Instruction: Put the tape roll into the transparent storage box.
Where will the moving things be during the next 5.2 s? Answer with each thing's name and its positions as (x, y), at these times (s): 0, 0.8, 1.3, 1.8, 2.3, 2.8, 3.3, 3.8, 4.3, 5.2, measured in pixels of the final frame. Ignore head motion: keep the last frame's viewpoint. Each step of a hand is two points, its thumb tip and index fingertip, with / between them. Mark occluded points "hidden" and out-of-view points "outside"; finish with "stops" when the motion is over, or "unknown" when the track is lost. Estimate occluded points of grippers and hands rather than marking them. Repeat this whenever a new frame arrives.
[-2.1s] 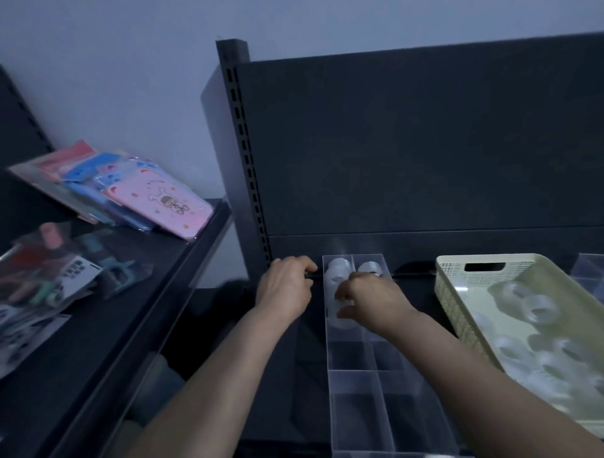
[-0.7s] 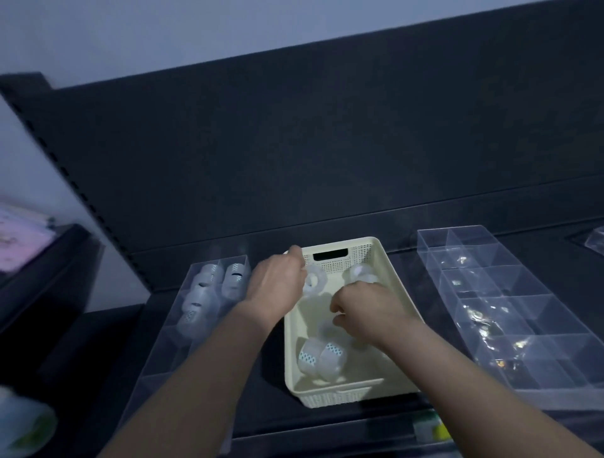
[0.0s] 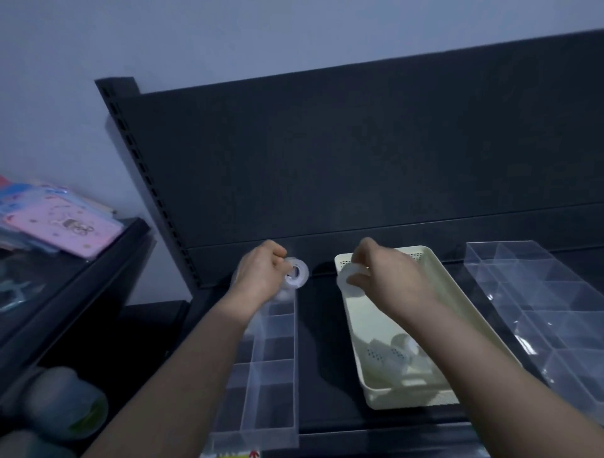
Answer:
clear tape roll: (295, 273) (251, 284) (267, 289) (285, 295) (285, 295) (285, 295) hidden hidden hidden hidden
clear tape roll: (351, 280) (271, 299) (278, 320) stops
clear tape roll: hidden hidden hidden hidden hidden (377, 311) (238, 327) (244, 331) stops
clear tape roll: hidden hidden hidden (423, 292) (422, 300) (397, 286) (269, 322) (232, 347) (241, 358) (241, 358)
left hand: (288, 261)/(285, 253) (243, 276)/(253, 262) (297, 272)/(308, 264) (353, 282)/(363, 277) (396, 347)/(398, 341) (374, 312)/(382, 299) (223, 326)/(230, 314) (197, 303)/(217, 294) (270, 287)/(281, 283) (373, 290)/(372, 286)
right hand: (351, 271)/(357, 257) (275, 298)/(269, 282) (340, 281)/(330, 273) (401, 337)/(370, 324) (420, 304)/(411, 285) (402, 283)/(398, 264) (278, 307)/(275, 286) (231, 337)/(229, 324) (297, 312)/(294, 308) (436, 307)/(416, 297)

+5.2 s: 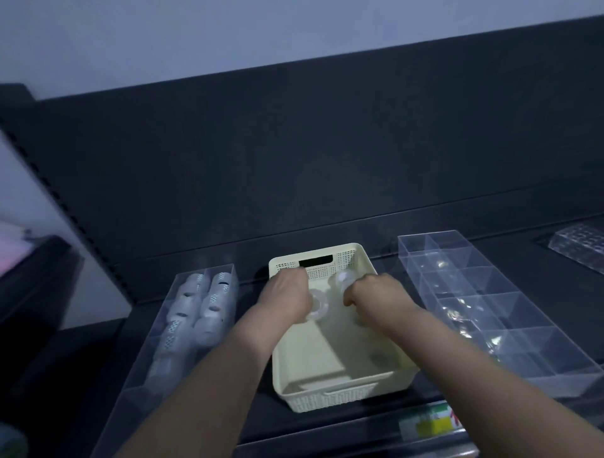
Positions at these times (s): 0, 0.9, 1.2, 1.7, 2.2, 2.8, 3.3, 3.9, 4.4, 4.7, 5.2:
clear tape roll: (316, 304) (197, 348) (205, 349) hidden hidden hidden hidden hidden hidden hidden hidden
clear tape roll: hidden (219, 340) (214, 353) (196, 364) hidden hidden hidden hidden hidden hidden hidden
clear tape roll: hidden hidden hidden hidden (277, 297) (279, 285) (281, 276) (137, 409) (154, 405) stops
clear tape roll: (351, 294) (351, 294) (351, 294) (351, 294) (352, 291) (354, 288) (322, 283) (167, 387) (134, 430) (140, 440) (140, 440)
clear tape roll: (375, 353) (375, 353) (375, 353) (375, 353) (375, 353) (375, 353) (375, 353) (375, 353) (375, 353) (375, 353) (376, 333)
left hand: (301, 292)/(301, 287) (181, 346)/(185, 341) (191, 343)/(200, 329) (142, 328)/(157, 313) (263, 293)/(275, 285) (291, 277)/(292, 269) (273, 267)/(274, 255) (131, 404)/(141, 390) (86, 382)/(104, 367) (74, 380)/(103, 364) (256, 324)/(268, 313)
right hand: (361, 303)/(345, 294) (214, 337)/(221, 315) (217, 354)/(218, 331) (191, 367)/(193, 342) (320, 317)/(313, 304) (364, 277)/(349, 269) (320, 284)/(322, 274) (151, 391)/(162, 355) (114, 435)/(124, 404) (123, 441)/(132, 404) (321, 354)/(310, 339)

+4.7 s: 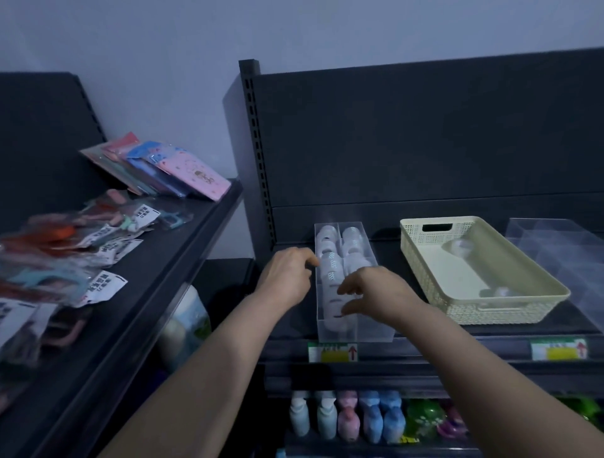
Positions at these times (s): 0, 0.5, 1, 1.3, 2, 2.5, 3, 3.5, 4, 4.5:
clear tape roll: (462, 248) (462, 248) (462, 248) (462, 248) (454, 251) (449, 253) (373, 283) (361, 273) (366, 296) (366, 296)
clear tape roll: (501, 293) (507, 277) (514, 261) (518, 251) (521, 248) (510, 255) (425, 273) (375, 297) (365, 318) (365, 318)
left hand: (303, 264)/(317, 259) (427, 250)/(435, 244) (455, 248)/(459, 243) (466, 242)/(460, 247) (460, 240)/(447, 247) (446, 244)/(441, 248) (377, 277)/(376, 271) (346, 272)/(351, 261) (317, 272)/(320, 269) (306, 290)/(309, 298)
right hand: (340, 308)/(336, 289) (483, 276)/(468, 267) (506, 277)/(490, 275) (528, 241)/(523, 235) (522, 242)/(517, 229) (507, 250)/(503, 240) (422, 271)/(419, 257) (381, 292)/(375, 276) (360, 297)/(369, 272) (350, 296)/(369, 301)

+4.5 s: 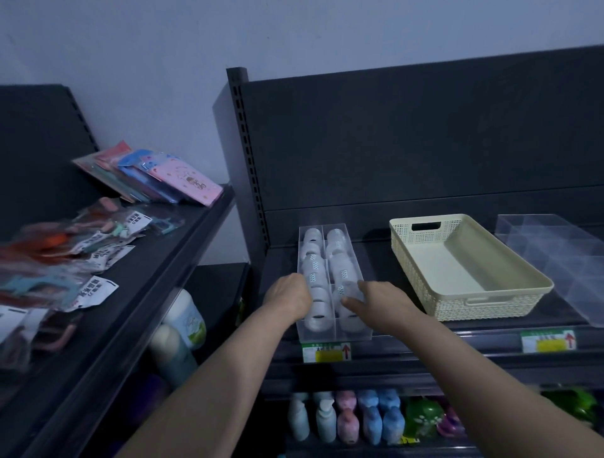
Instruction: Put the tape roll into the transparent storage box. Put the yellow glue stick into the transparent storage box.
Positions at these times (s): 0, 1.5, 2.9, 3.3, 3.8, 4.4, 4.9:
cream plastic basket: (464, 266) (474, 250) outside outside outside stops
left hand: (298, 291)/(302, 298) (462, 242)/(430, 220) outside outside outside outside outside
right hand: (342, 295)/(361, 299) (522, 255)/(531, 238) outside outside outside outside outside

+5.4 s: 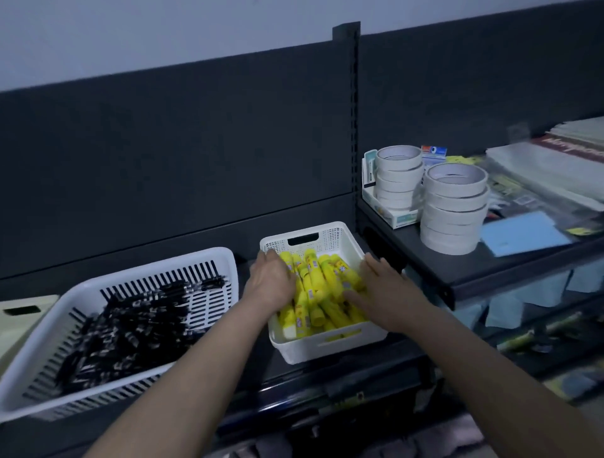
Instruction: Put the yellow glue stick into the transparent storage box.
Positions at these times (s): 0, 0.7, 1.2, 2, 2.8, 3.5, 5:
white basket of yellow glue sticks: (321, 293) (321, 285) (264, 277) outside hidden hidden outside
left hand: (292, 271)/(275, 259) (296, 276)/(285, 261) (225, 268)/(211, 257) unknown
right hand: (343, 289)/(362, 255) (345, 269)/(360, 240) (284, 253)/(295, 231) outside unknown

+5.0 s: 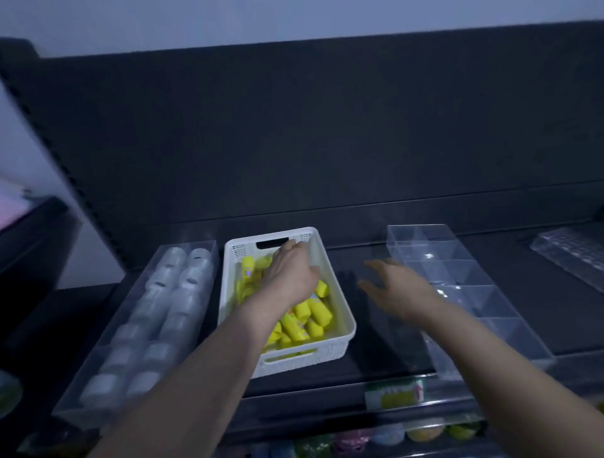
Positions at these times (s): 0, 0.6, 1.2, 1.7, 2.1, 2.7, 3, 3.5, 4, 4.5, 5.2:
empty clear divided box: (458, 295) (450, 300) (396, 297) stops
bunch of yellow glue sticks: hidden hidden hidden hidden (258, 284) (265, 271) (275, 275) (281, 277) (254, 260) (251, 259) (244, 261)
yellow glue stick: hidden hidden hidden hidden (290, 321) (290, 321) (290, 321) (290, 321) (290, 321) (290, 321) (276, 286)
left hand: (315, 262)/(305, 241) (439, 295)/(425, 254) (380, 283)/(368, 253) (250, 276)/(259, 270) (252, 273)/(258, 266) (250, 263)/(265, 260) (270, 267)/(276, 257) (282, 291)/(284, 268) (250, 253)/(255, 240) (246, 254)/(253, 242) (239, 254)/(245, 242)
right hand: (359, 277)/(365, 258) (463, 289)/(461, 265) (403, 279)/(401, 272) (336, 271)/(327, 271) (307, 286)/(298, 278) (292, 292)/(285, 272) (305, 282)/(295, 255) (307, 289)/(308, 276) (296, 285)/(289, 260) (286, 294)/(288, 285) (272, 293)/(288, 278)

